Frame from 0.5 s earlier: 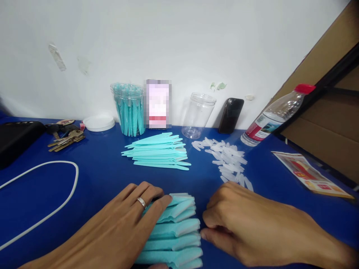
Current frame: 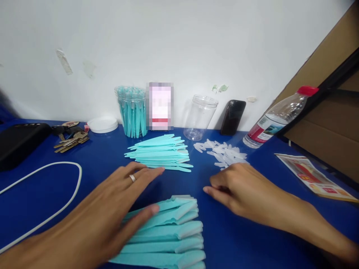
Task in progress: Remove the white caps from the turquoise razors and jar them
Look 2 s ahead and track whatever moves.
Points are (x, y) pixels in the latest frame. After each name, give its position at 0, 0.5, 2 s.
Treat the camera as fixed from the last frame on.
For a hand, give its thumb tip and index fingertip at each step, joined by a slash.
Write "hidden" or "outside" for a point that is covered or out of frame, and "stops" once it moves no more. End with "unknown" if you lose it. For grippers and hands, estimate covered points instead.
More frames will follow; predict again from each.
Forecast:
turquoise razor: (167, 168) (167, 168) (150, 176)
left hand: (148, 209)/(162, 174) (147, 182)/(159, 171) (142, 178)/(139, 183)
right hand: (209, 187)/(228, 202) (218, 157)/(233, 169) (210, 151)/(218, 157)

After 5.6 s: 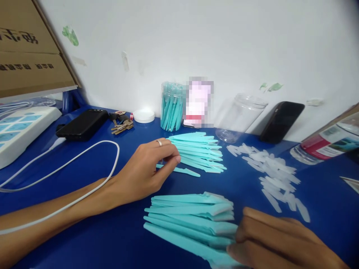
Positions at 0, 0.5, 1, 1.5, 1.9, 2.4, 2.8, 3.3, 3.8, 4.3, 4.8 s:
turquoise razor: (179, 170) (179, 170) (179, 170) (181, 168) (181, 167) (195, 166) (196, 169) (201, 174) (203, 175) (205, 189) (203, 192)
translucent white cap: hidden hidden hidden hidden hidden hidden (258, 158) (244, 178) (242, 178) (229, 194) (224, 195)
left hand: (177, 156)/(176, 167) (177, 157)/(176, 169) (177, 169)/(181, 170) (172, 167)/(173, 166) (172, 165)/(171, 170) (182, 167)/(182, 170) (185, 169)/(185, 175) (184, 174)/(186, 182) (184, 173)/(188, 182) (187, 186)/(196, 197) (188, 191)/(201, 200)

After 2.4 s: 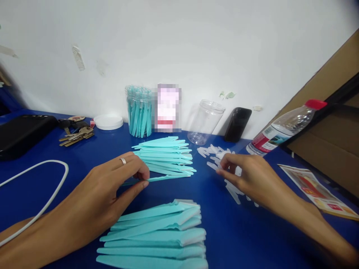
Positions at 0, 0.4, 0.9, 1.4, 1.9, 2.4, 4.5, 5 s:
turquoise razor: (156, 179) (155, 183) (159, 189) (160, 190) (161, 207) (158, 211) hidden hidden
translucent white cap: hidden (220, 159) (205, 182) (203, 184) (192, 203) (187, 204) hidden hidden
left hand: (147, 179)/(147, 183) (149, 182)/(149, 189) (148, 188)/(149, 197) (147, 187)/(151, 198) (150, 201)/(159, 213) (151, 208)/(162, 216) (138, 214)/(151, 214) (139, 210)/(150, 212)
right hand: (221, 169)/(224, 174) (219, 162)/(219, 166) (212, 184)/(212, 192) (207, 183)/(210, 187) (199, 202)/(200, 208) (198, 202)/(195, 204) unknown

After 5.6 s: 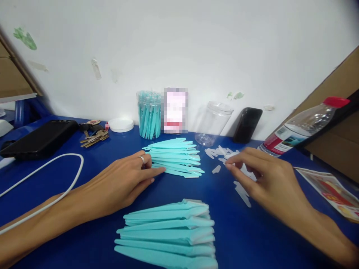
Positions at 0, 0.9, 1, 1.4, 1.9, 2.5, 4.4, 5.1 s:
turquoise razor: (174, 173) (164, 167) (163, 168) (175, 176) (178, 188) (177, 192) hidden hidden
translucent white cap: (223, 160) (209, 176) (209, 177) (208, 177) (205, 187) (205, 195) hidden hidden
left hand: (151, 174)/(166, 173) (149, 166)/(150, 174) (151, 167)/(152, 175) (152, 183)/(164, 177) (155, 192)/(171, 189) (153, 191)/(167, 199) (152, 170)/(161, 173) (152, 170)/(165, 168)
right hand: (231, 164)/(226, 168) (211, 175)/(205, 180) (211, 177)/(205, 181) (209, 174)/(207, 180) (206, 184)/(205, 190) (206, 195)/(202, 201) (222, 227)/(209, 233) (230, 161)/(242, 180)

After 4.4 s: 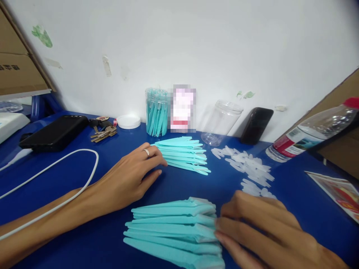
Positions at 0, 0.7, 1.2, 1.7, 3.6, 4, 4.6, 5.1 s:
translucent white cap: hidden hidden hidden hidden hidden hidden (230, 151) (220, 163)
right hand: (230, 226)/(217, 231) (239, 161)/(251, 181) unknown

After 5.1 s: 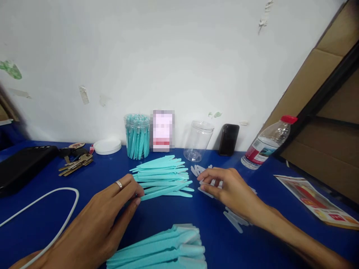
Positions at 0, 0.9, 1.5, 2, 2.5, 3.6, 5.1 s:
turquoise razor: (162, 192) (162, 189) (165, 192) (168, 195) (170, 200) (159, 218) (159, 226)
translucent white cap: (201, 182) (198, 183) (201, 177) (206, 182) (201, 191) (184, 215) (184, 220)
left hand: (139, 197)/(143, 201) (135, 196)/(141, 199) (135, 201)/(141, 204) (137, 200)/(145, 202) (138, 207)/(148, 209) (141, 211)/(141, 222) (148, 212)/(135, 236)
right hand: (201, 184)/(197, 184) (201, 193)/(202, 181) (198, 184)/(194, 170) (200, 180)/(203, 184) (196, 191)/(200, 195) (187, 212)/(190, 220) (191, 215)/(194, 227)

